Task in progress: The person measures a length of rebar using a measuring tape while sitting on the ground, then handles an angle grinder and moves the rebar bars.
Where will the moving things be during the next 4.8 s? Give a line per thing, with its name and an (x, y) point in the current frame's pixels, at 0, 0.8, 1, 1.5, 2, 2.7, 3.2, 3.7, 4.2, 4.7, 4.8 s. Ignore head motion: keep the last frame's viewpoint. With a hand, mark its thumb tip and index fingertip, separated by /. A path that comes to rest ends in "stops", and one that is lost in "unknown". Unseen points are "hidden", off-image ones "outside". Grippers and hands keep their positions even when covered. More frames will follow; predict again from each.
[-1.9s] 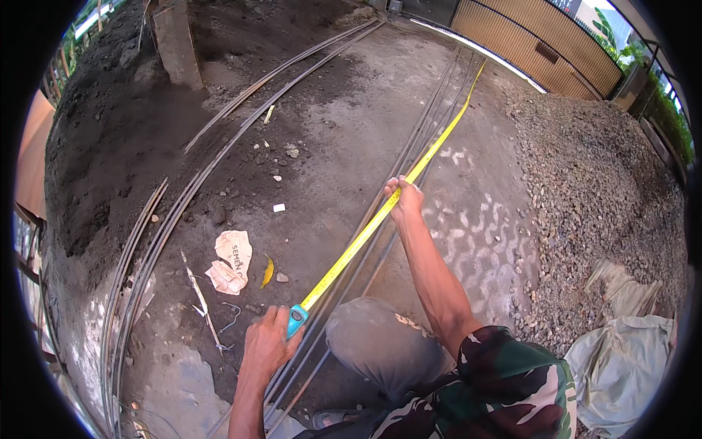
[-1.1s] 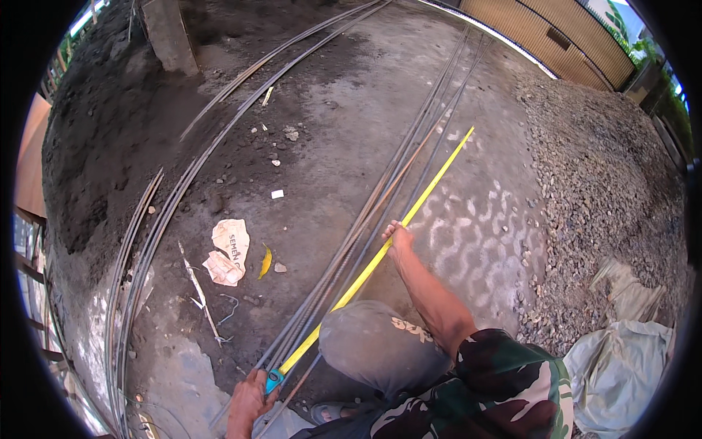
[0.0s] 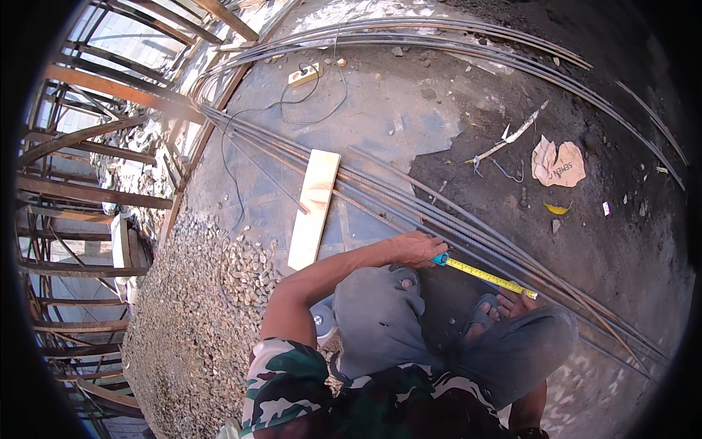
turquoise tape measure with yellow blade: (441, 259) (432, 278) (426, 271) stops
bent rebar with one short leg: (263, 172) (263, 172) (263, 172) (240, 174) (246, 163) (236, 167) (251, 162) (250, 163) (260, 168) stops
left hand: (431, 266)/(437, 252) (425, 280)/(435, 265) (401, 229)/(400, 218) (277, 187)/(276, 191) (266, 180)/(268, 187) (257, 186)/(259, 193) (272, 179)/(275, 186) (287, 182)/(284, 179) (280, 229)/(208, 71) unknown
right hand: (527, 290)/(509, 288) (506, 287)/(502, 283) (511, 289)/(508, 285) (522, 289)/(519, 287) (520, 285)/(519, 284) (522, 292)/(522, 291) (521, 294)/(522, 293) (526, 277)/(525, 276) (550, 247)/(550, 245) (560, 362)/(565, 345) (556, 368)/(563, 345)

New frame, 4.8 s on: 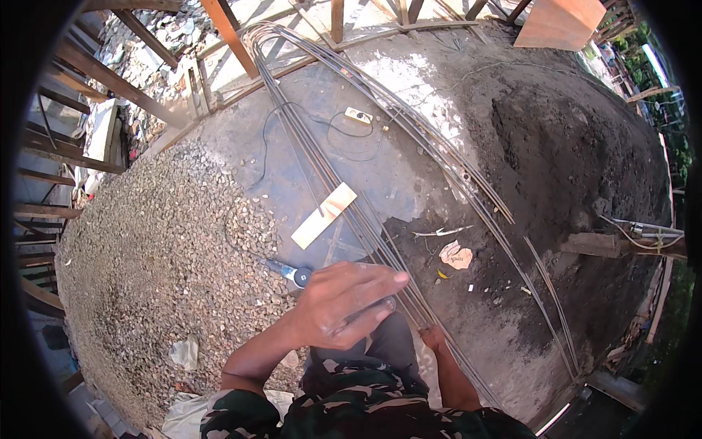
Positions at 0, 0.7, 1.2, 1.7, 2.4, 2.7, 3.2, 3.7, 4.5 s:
cream power strip with plugged-in cord: (359, 115) (359, 115) (359, 115) (370, 125) (213, 168) (242, 209) (316, 163) stops
bent rebar with one short leg: (298, 165) (298, 165) (298, 165) (298, 165) (298, 165) (298, 165) (298, 165) (298, 165) (288, 141)
left hand: (384, 312)/(402, 283) (377, 205)/(376, 198) (372, 140)/(370, 137) (354, 122)/(350, 123) (194, 181)/(189, 183) (218, 223)/(215, 221) (310, 249)/(306, 236) (334, 259)/(328, 254) (313, 190)/(311, 198)
right hand: (419, 328)/(422, 324) (418, 234)/(429, 209) (432, 210)/(440, 201) (431, 210)/(438, 200) (412, 251)/(426, 238) (407, 264)/(423, 251) (408, 259)/(424, 251) (436, 254)/(448, 245) (442, 246)/(454, 238)

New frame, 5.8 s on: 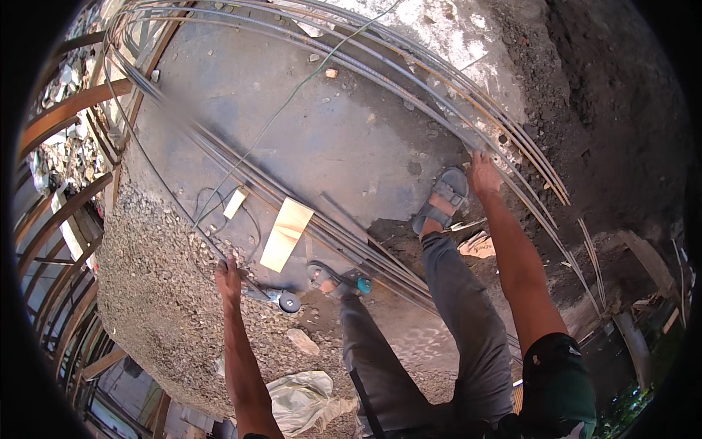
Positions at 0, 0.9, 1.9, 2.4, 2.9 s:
bent rebar with one short leg: (165, 187) (175, 163) (221, 85) (221, 85) hidden
long straight rebar: (461, 137) (462, 110) (471, 148) (444, 290) (533, 319)
left hand: (231, 253)/(238, 266) (255, 236)/(257, 239) (442, 172)/(423, 149) (314, 226)/(371, 229) (261, 239)/(331, 262)
right hand: (471, 169)/(479, 152) (510, 160)/(511, 154) (563, 246)/(572, 244) (480, 322)/(498, 308) (510, 320)/(512, 309)

